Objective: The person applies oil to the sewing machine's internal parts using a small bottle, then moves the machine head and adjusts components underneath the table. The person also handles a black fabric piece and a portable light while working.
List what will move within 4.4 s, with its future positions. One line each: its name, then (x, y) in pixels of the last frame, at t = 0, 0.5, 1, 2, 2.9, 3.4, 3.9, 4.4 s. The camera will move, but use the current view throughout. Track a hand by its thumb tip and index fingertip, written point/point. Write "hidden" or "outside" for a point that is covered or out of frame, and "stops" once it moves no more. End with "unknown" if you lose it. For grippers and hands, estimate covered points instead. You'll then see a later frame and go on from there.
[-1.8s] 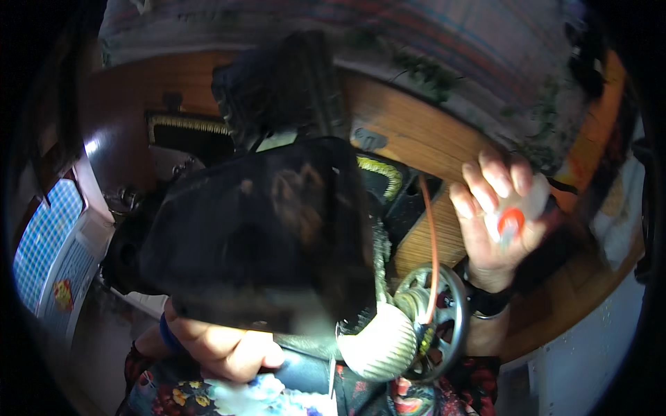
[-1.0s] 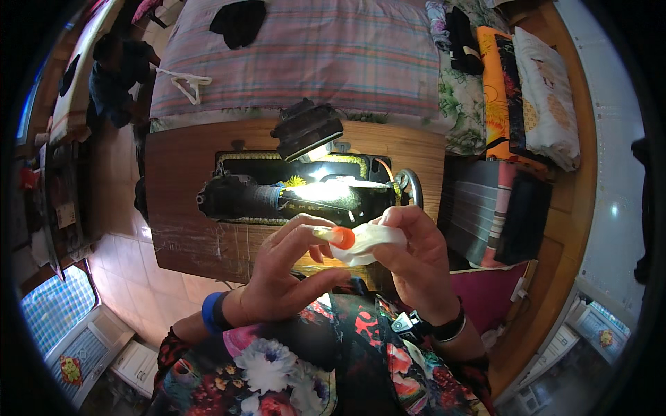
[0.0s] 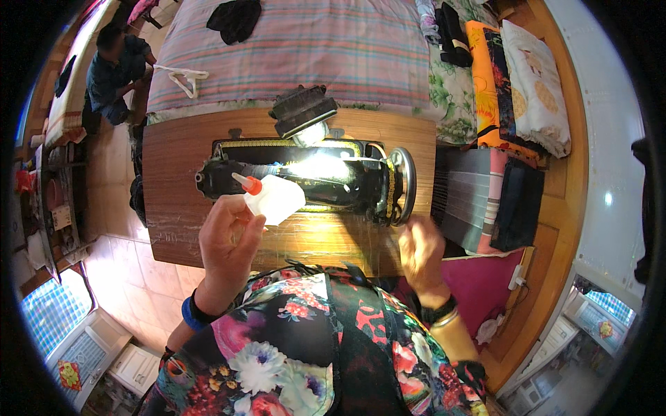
small oil bottle with red cap: (274, 199) (277, 188) (284, 180) (368, 193) (438, 199) (428, 197) (418, 195) (407, 232)
left hand: (259, 217)/(253, 210) (264, 208)/(257, 200) (270, 199)/(264, 192) (338, 208)/(336, 188) (238, 224)/(236, 202) (229, 224)/(225, 204) (236, 203)/(229, 182) (256, 195)/(249, 178)
right hand: (403, 224)/(405, 221) (415, 215)/(411, 207) (407, 210)/(403, 200) (408, 224)/(419, 186) (442, 203)/(437, 192) (424, 217)/(415, 203) (423, 203)/(424, 185) (406, 238)/(412, 224)

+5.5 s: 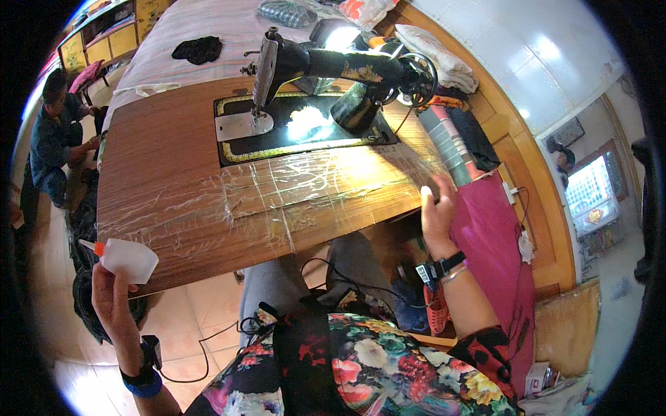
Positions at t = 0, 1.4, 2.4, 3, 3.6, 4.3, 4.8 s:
small oil bottle with red cap: (127, 260) (122, 211) (143, 195) (369, 163) (370, 182) (370, 179) (370, 175)
black portable work light: (333, 42) (333, 42) (333, 42) (333, 42) (308, 43) outside (106, 92)
left hand: (120, 269)/(116, 256) (116, 223)/(114, 226) (134, 206)/(133, 203) (359, 159)/(350, 148) (321, 28)/(306, 14) outside (84, 61)/(109, 24)
right hand: (427, 188)/(435, 177) (397, 190)/(404, 168) (390, 201)/(397, 177) (364, 178)/(360, 165) (372, 192)/(370, 182) (372, 190)/(377, 179) (369, 187)/(377, 175)

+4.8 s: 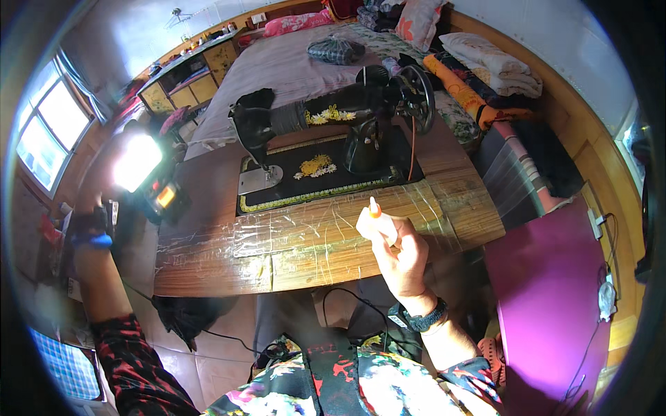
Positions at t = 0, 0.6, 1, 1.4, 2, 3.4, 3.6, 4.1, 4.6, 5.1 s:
small oil bottle with red cap: (375, 224) (377, 216) (372, 219) (375, 221) (377, 218) (436, 126) (427, 79) (403, 62) (392, 55) (391, 50)
black portable work light: (146, 177) (183, 215) (180, 215) (182, 222) (167, 220) stops
black sewing machine head: (333, 112) (333, 112) (333, 112) (333, 112) (333, 112) (334, 75) (335, 70) (339, 68) stops
left hand: (131, 155)/(138, 131) (171, 194)/(163, 163) (145, 192)/(158, 174) (144, 194)/(153, 182) (132, 196)/(130, 179) (323, 88)/(317, 66) stops
right hand: (375, 236)/(381, 223) (378, 231)/(383, 229) (372, 235)/(374, 228) (376, 234)/(382, 225) (378, 230)/(383, 224) (435, 137)/(437, 130) (428, 81)/(431, 78) (404, 66)/(409, 60) (394, 57)/(397, 51) (391, 55)/(393, 47)

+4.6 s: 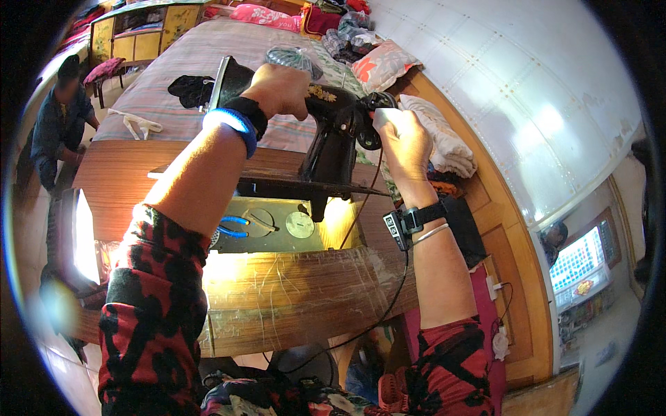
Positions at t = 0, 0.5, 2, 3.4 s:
small oil bottle with red cap: (387, 119) (387, 113) (400, 135) (387, 285)
black sewing machine head: (319, 101) (320, 102) (313, 104) (313, 142)
left hand: (296, 113)/(295, 93) (296, 113)/(295, 94) (291, 115)/(287, 87) (301, 138)/(301, 116)
right hand: (388, 122)/(393, 117) (385, 118)/(391, 111) (399, 137)/(406, 131) (388, 292)/(392, 280)

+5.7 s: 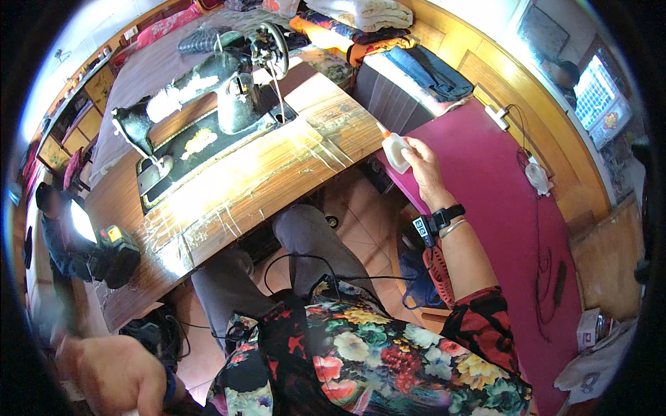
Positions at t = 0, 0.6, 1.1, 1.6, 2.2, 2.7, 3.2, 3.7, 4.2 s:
small oil bottle with red cap: (396, 152) (439, 144) (451, 147) stops
left hand: (148, 405)/(81, 344) (197, 268)/(189, 262) (200, 261)/(194, 258) (199, 257)/(194, 255) (194, 238)/(189, 237) (197, 241)/(189, 239) (166, 292)/(156, 286) (99, 296)/(97, 292) (109, 285)/(108, 277)
right hand: (403, 150)/(401, 140) (439, 153)/(444, 146) (447, 160)/(456, 153) (454, 159)/(468, 154) (304, 127)/(309, 114) (344, 160)/(339, 164) (377, 228)/(384, 208) (200, 204)/(193, 192) (172, 189)/(168, 188)

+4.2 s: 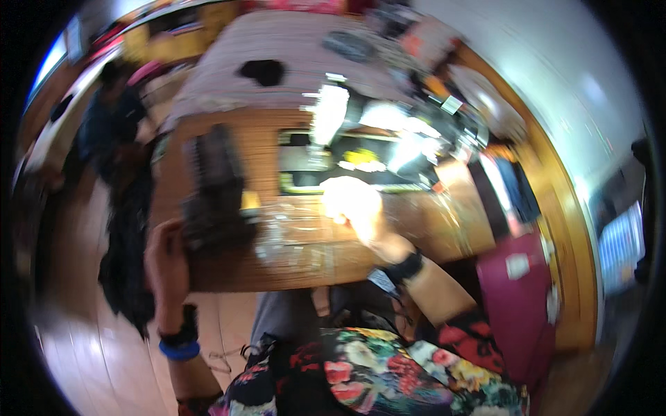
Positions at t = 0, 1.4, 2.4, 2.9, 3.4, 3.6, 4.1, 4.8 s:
small oil bottle with red cap: (517, 265) (515, 248) (316, 172) (345, 179) (351, 180) (352, 186) (324, 177) (335, 184)
black portable work light: (219, 192) (224, 188) (234, 123) (246, 120) stops
left hand: (175, 233)/(178, 223) (207, 236)/(181, 195) (208, 163)/(206, 116) (316, 140)/(315, 106) (308, 183)/(305, 164) (302, 183)/(300, 171) (301, 172)/(297, 170) (308, 186)/(308, 181)
right hand: (341, 195)/(329, 188) (515, 258)/(513, 254) (322, 181)/(322, 173) (338, 190)/(339, 172) (338, 197)/(342, 189) (335, 201)/(340, 198) (376, 199)/(377, 182) (504, 150)/(496, 158)

